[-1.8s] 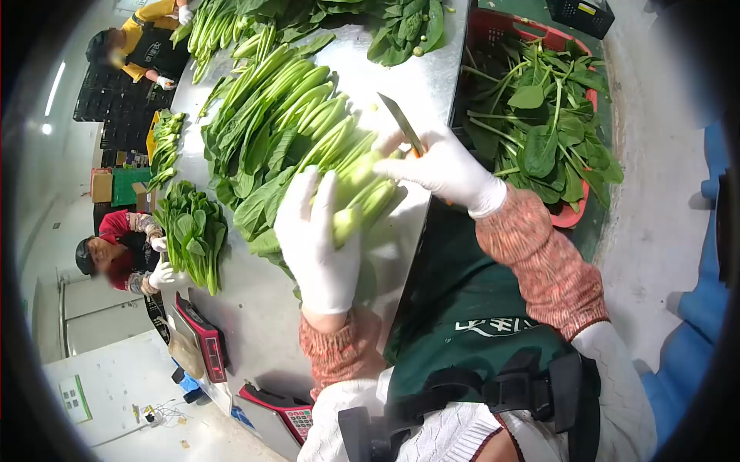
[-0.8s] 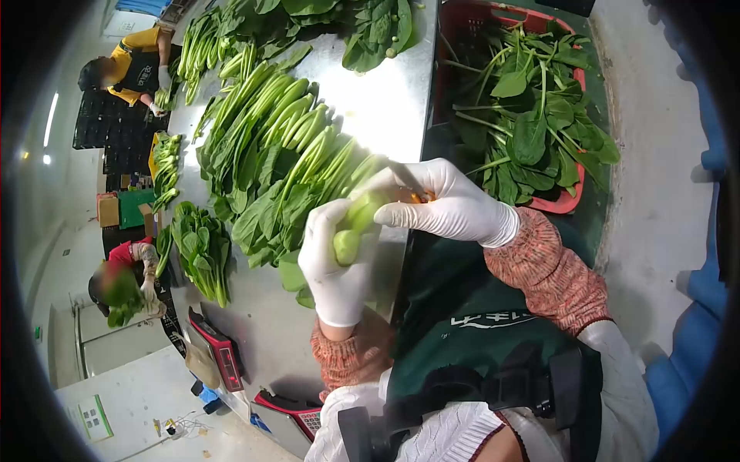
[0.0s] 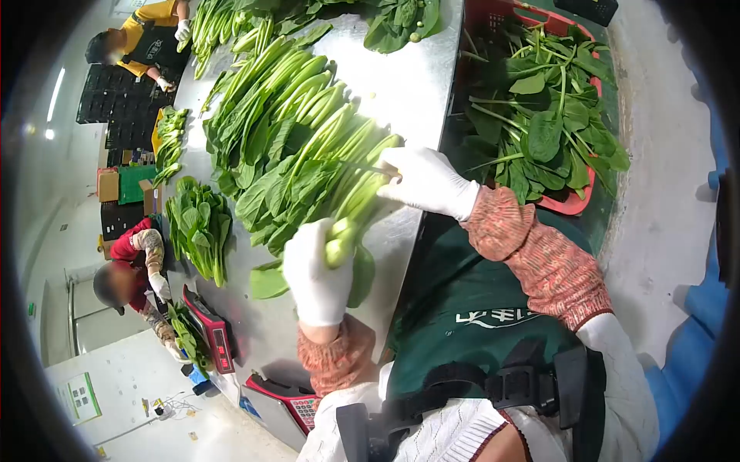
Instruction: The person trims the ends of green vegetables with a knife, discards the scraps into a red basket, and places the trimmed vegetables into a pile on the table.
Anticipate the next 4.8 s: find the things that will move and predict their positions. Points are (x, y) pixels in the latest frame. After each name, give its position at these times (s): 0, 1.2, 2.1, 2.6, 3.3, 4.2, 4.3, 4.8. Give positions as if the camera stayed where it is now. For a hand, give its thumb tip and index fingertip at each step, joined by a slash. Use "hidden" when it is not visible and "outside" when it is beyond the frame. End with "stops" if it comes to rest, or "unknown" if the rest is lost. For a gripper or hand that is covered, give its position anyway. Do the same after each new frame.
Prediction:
knife with orange handle: (391, 174) (531, 127) (497, 138) (497, 142) (470, 154) (440, 199) (439, 197) (440, 185)
bunch of leafy greens: (333, 245) (268, 230) (199, 253) (196, 242) (201, 230) stops
bunch of leafy greens: hidden hidden (352, 201) (352, 201) (352, 201) (365, 217) (368, 214) (372, 213)
left hand: (340, 235)/(330, 226) (175, 286)/(167, 255) (191, 295)/(197, 283) (195, 284)/(220, 273) (274, 238)/(269, 229) (401, 202)/(388, 179) (404, 204)/(392, 179) (397, 200)/(392, 174)
right hand: (385, 186)/(387, 169) (515, 98)/(504, 93) (478, 117)/(472, 114) (478, 122)/(472, 120) (447, 143)/(443, 145) (438, 198)/(424, 171) (438, 197)/(423, 171) (413, 201)/(391, 159)

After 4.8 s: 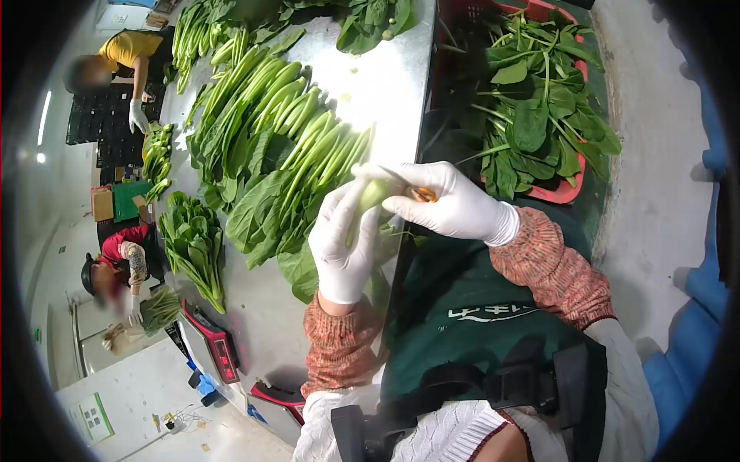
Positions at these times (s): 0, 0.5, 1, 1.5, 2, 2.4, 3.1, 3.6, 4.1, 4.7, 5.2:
knife with orange handle: (414, 189) (412, 192) (422, 194) (578, 103) (412, 184) (409, 191) (429, 182) (420, 195) (453, 198) (387, 255) (357, 289)
bunch of leafy greens: (353, 219) (348, 218) (351, 218) (342, 225) (349, 214) (354, 217) (339, 216) (349, 223) (325, 225) (228, 307) (224, 331)
torn green leaf: hidden hidden hidden hidden hidden hidden (364, 259) (383, 260) (419, 265) hidden hidden
left hand: (373, 207)/(364, 181) (368, 207)/(354, 186) (381, 240)/(319, 178) (387, 201)/(384, 183) (368, 204)/(359, 181) (370, 210)/(364, 189) (366, 221)/(359, 194) (367, 227)/(366, 191) (337, 226)/(337, 200) (162, 335)/(162, 335) (168, 345)/(176, 348)
right hand: (387, 208)/(361, 167) (385, 205)/(386, 206) (398, 208)/(398, 219) (557, 93)/(562, 77) (421, 184)/(410, 164) (419, 188)/(403, 164) (396, 202)/(375, 179) (400, 209)/(397, 187) (437, 205)/(418, 200) (373, 262)/(335, 255) (357, 297)/(345, 293)

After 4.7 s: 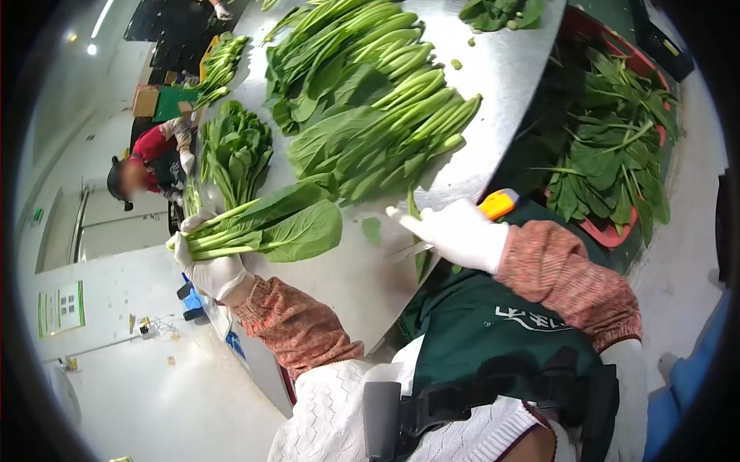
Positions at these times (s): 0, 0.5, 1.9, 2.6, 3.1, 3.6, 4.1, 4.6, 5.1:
knife with orange handle: (451, 229) (412, 252) (616, 103) (502, 83) (513, 160) (546, 152) (529, 178) (476, 146) (494, 147)
bunch of leafy greens: (257, 229) (242, 250) (332, 208) (368, 202) (446, 173) (447, 173) (368, 191) (280, 215) (404, 203)
left hand: (178, 237)/(177, 238) (181, 251)/(189, 257) (345, 182)/(340, 169) (376, 176)/(372, 157) (468, 162)/(464, 132) (476, 164)/(465, 142) (385, 176)/(377, 157) (301, 193)/(281, 189) (421, 197)/(420, 162)
right hand: (435, 231)/(400, 210) (409, 260)/(398, 252) (595, 86)/(596, 74) (467, 91)/(461, 78) (520, 151)/(499, 108) (509, 152)/(492, 133) (506, 182)/(500, 157) (459, 146)/(452, 136) (448, 167)/(454, 173)

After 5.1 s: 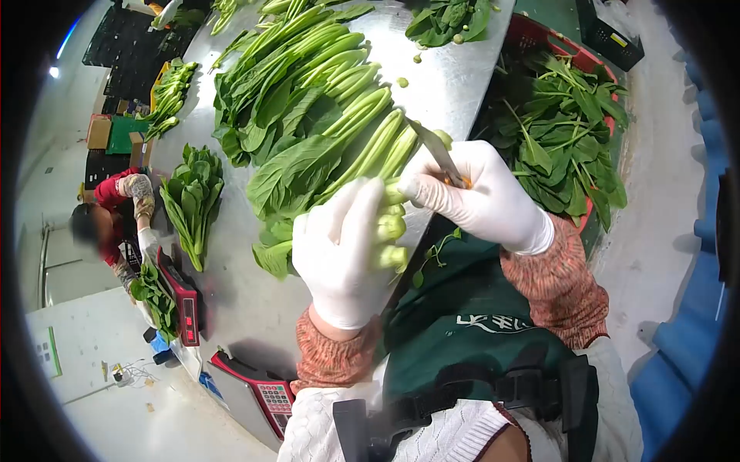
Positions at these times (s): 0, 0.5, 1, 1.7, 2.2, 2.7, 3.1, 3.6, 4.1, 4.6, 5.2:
knife with orange handle: (449, 165) (450, 203) (492, 129) (485, 96) (547, 125) (574, 139) (572, 131) (491, 150) (467, 160) (454, 169) (453, 172)
bunch of leafy greens: (364, 229) (391, 224) (273, 242) (326, 221) (439, 178) (501, 171) (361, 171) (256, 219) (205, 211) (182, 201) (185, 203)
left hand: (380, 221)/(377, 187) (412, 215)/(409, 193) (291, 219)/(276, 201) (337, 196)/(326, 179) (450, 169)/(459, 142) (512, 162)/(529, 139) (221, 137)/(235, 101) (195, 244)/(197, 228) (193, 247)/(217, 246) (190, 220)/(194, 215) (197, 205)/(205, 203)
right hand: (405, 190)/(411, 194) (449, 187)/(434, 148) (470, 121)/(461, 104) (443, 108)/(438, 103) (505, 141)/(497, 118) (568, 125)/(560, 111) (556, 125)/(543, 118) (469, 150)/(459, 145) (447, 161)/(446, 170) (432, 177)/(457, 185) (432, 178)/(457, 180)

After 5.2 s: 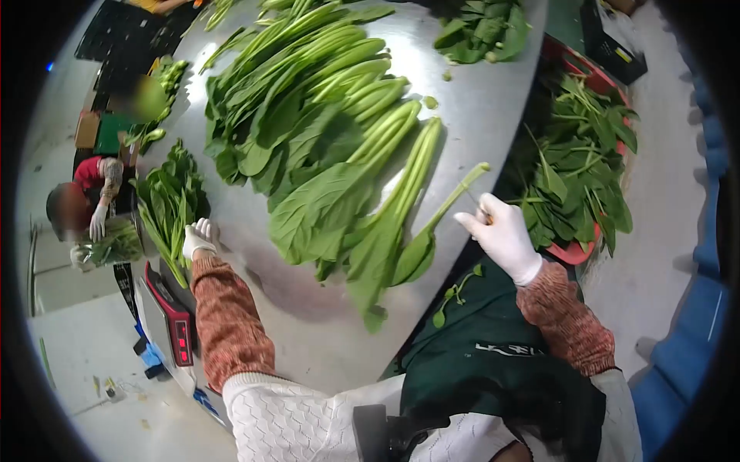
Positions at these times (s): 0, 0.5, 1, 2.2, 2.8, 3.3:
knife with orange handle: (483, 213) (488, 216) (543, 210) (569, 238) (661, 161) (490, 184)
leafy green stalk: (395, 217) (404, 192) (347, 222) (470, 241) (301, 263) (324, 255)
left hand: (186, 223)/(195, 220) (443, 155)/(425, 153) (455, 170)/(474, 136) (510, 268)/(517, 235) (401, 237)/(405, 232) (408, 253)/(412, 244)
right hand: (461, 218)/(487, 221) (466, 219)/(473, 217) (523, 198)/(516, 189) (543, 262)/(536, 235) (648, 142)/(668, 120) (483, 189)/(489, 184)

